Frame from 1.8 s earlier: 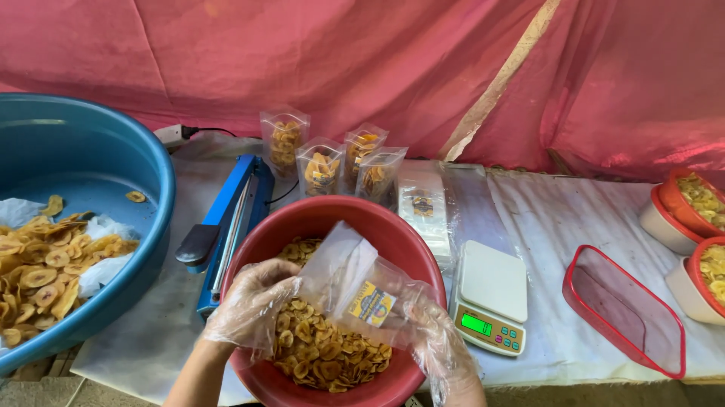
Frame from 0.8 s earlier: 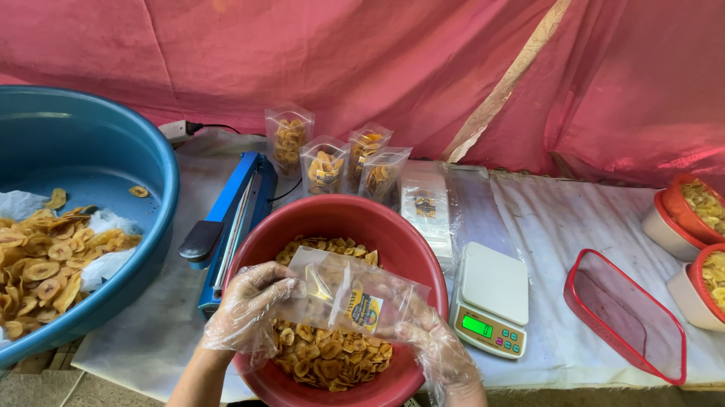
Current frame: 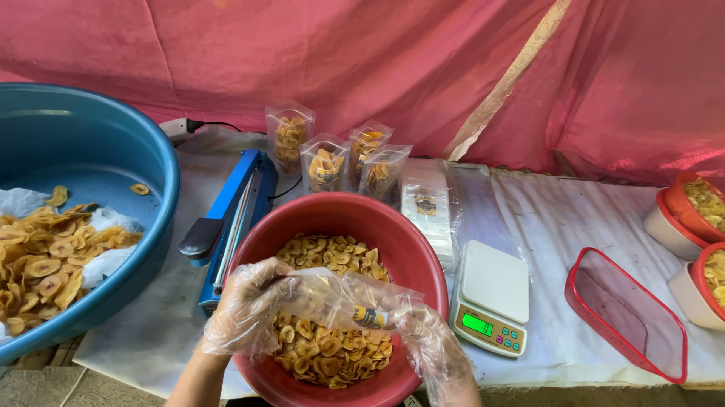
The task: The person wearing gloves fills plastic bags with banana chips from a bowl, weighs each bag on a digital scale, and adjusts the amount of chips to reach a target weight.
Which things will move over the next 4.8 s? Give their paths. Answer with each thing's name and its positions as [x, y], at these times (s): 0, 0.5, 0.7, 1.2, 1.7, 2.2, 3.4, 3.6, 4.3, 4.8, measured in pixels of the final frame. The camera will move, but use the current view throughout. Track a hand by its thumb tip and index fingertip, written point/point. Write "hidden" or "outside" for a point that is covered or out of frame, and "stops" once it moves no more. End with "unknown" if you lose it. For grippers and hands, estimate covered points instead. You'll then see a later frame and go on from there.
clear plastic pouch with yellow label: [342, 302] [347, 296] [351, 295] [357, 282] [330, 282] [359, 271] [355, 289] [355, 289] [354, 288] [350, 283]
left hand: [297, 284]/[297, 283] [300, 294]/[302, 292] [297, 296]/[301, 290] [307, 296]/[304, 294] [327, 294]/[303, 269] [319, 301]/[320, 290] [347, 322]/[345, 302] [347, 320]/[345, 302] [343, 317]/[345, 302] [335, 310]/[326, 297]
right hand: [406, 318]/[398, 315] [394, 320]/[394, 318] [402, 320]/[401, 322] [400, 292]/[429, 267] [369, 305]/[367, 286] [381, 299]/[377, 286] [359, 325]/[357, 303] stops

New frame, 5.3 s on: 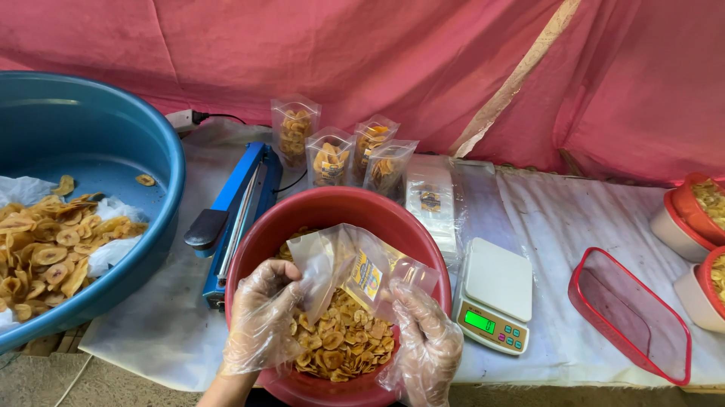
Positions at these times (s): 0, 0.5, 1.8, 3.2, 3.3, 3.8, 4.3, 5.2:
clear plastic pouch with yellow label: [357, 269] [355, 277] [348, 297] [327, 324] [325, 317] [315, 250] [321, 248] [319, 262]
left hand: [302, 285]/[297, 276] [291, 289]/[309, 277] [274, 278]/[281, 265] [336, 360]/[401, 263] [336, 359]/[400, 264] [323, 299]/[314, 199] [335, 289]/[324, 204] [349, 299]/[354, 221]
right hand: [396, 309]/[398, 289] [397, 313]/[399, 296] [414, 312]/[404, 311] [360, 345]/[338, 332] [355, 339]/[344, 320] [347, 237]/[353, 220] [321, 312]/[320, 294] [411, 249]/[393, 236]

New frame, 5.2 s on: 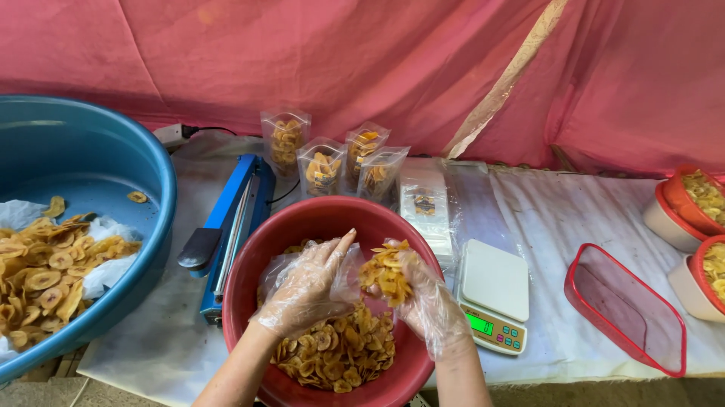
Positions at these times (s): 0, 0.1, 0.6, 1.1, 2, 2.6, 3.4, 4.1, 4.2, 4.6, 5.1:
clear plastic pouch with yellow label: [317, 277] [315, 276] [319, 278] [318, 278] [319, 280] [316, 267] [319, 273] [331, 282] [331, 281] [332, 278] [292, 259]
handful of banana chips: [385, 272] [384, 271] [381, 281] [379, 283] [371, 280] hidden hidden hidden hidden hidden hidden
left hand: [349, 312]/[351, 233] [348, 311]/[350, 232] [349, 313]/[350, 232] [352, 318]/[354, 236] [348, 311]/[344, 232] [334, 304]/[313, 217] [338, 312]/[327, 225] [360, 315]/[346, 227] [359, 314]/[346, 228] [354, 314]/[340, 227] [319, 293]/[269, 204]
right hand: [409, 261]/[390, 246] [397, 277]/[386, 247] [379, 307]/[370, 259] [373, 305]/[375, 258] [361, 280]/[368, 253] [317, 364]/[324, 313] [370, 316]/[367, 302] [373, 293]/[372, 251] [375, 289]/[372, 253] [353, 287]/[350, 248] [305, 384]/[287, 320]

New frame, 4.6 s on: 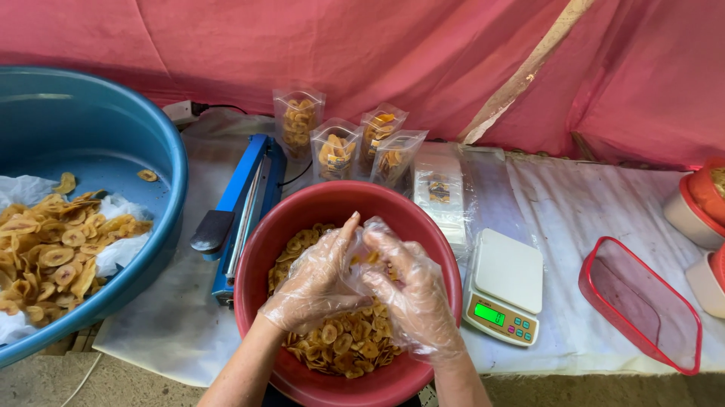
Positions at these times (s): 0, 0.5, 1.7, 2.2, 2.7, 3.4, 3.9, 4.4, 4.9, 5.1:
clear plastic pouch with yellow label: [346, 266] [305, 244] [346, 275] [348, 274] [351, 277] [341, 315] [309, 280] [298, 281] [318, 270] [333, 279]
handful of banana chips: hidden hidden [401, 261] [392, 264] [393, 273] [378, 317] hidden hidden hidden hidden
left hand: [367, 302]/[355, 213] [333, 280]/[284, 187] [377, 314]/[367, 223] [377, 314]/[364, 222] [375, 317]/[366, 225] [358, 354]/[345, 277] [327, 298]/[288, 207] [303, 273]/[277, 200] [337, 301]/[303, 210] [351, 315]/[323, 218]
right hand: [368, 275]/[367, 236] [314, 368]/[297, 305] [401, 267]/[407, 248] [383, 285]/[382, 266] [396, 284]/[392, 263] [378, 324]/[376, 303] [361, 271]/[359, 256] [331, 380]/[322, 345] [345, 378]/[333, 359] [376, 348]/[366, 334]

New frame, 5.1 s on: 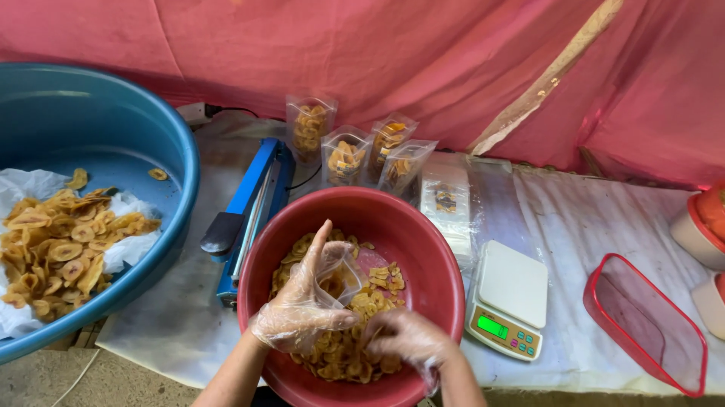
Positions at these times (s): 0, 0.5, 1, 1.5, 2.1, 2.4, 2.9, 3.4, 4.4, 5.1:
clear plastic pouch with yellow label: [333, 285] [358, 294] [347, 291] [341, 300] [336, 298] [345, 298] [312, 287] [338, 301] [346, 305] [337, 300]
handful of banana chips: hidden [404, 277] [374, 277] [346, 290] hidden hidden hidden hidden hidden hidden
left hand: [351, 322]/[325, 223] [374, 338]/[359, 235] [366, 332]/[346, 232] [364, 332]/[343, 232] [368, 310]/[338, 223] [362, 323]/[338, 227] [333, 322]/[289, 222] [351, 355]/[336, 240] [364, 347]/[351, 239] [347, 353]/[336, 240]
right hand: [374, 355]/[364, 340] [404, 269]/[398, 253] [380, 292]/[373, 265] [373, 293]/[357, 274] [355, 291]/[359, 267] [359, 284]/[360, 269] [334, 369]/[333, 324] [353, 387]/[353, 360] [374, 300]/[369, 276] [370, 276]/[365, 259]

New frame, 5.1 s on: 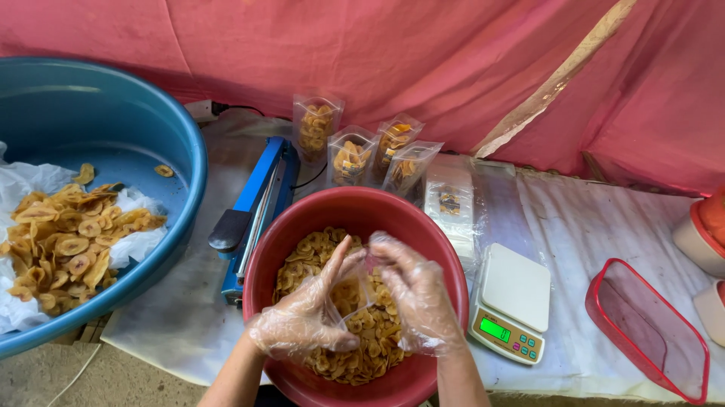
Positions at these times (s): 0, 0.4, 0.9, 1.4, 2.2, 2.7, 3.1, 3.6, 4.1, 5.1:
clear plastic pouch with yellow label: [346, 296] [335, 290] [407, 249] [574, 248] [558, 268] stops
small bunch of banana chips: hidden hidden hidden hidden hidden hidden hidden hidden [389, 290] [454, 275]
left hand: [355, 348]/[347, 236] [328, 315]/[315, 270] [403, 234]/[393, 232] [583, 215]/[580, 215] [566, 245]/[560, 241] [548, 238]/[539, 220] [464, 222]/[461, 214] [295, 266]/[293, 252] [292, 268]/[288, 253] [290, 268]/[283, 251]
right hand: [380, 273]/[375, 256] [369, 273]/[366, 268] [480, 306]/[478, 287] [546, 393]/[545, 381] [551, 399]/[546, 386] [553, 398]/[548, 383] [526, 358]/[521, 344] [388, 295]/[383, 265] [399, 298]/[394, 284] [463, 285]/[463, 270]

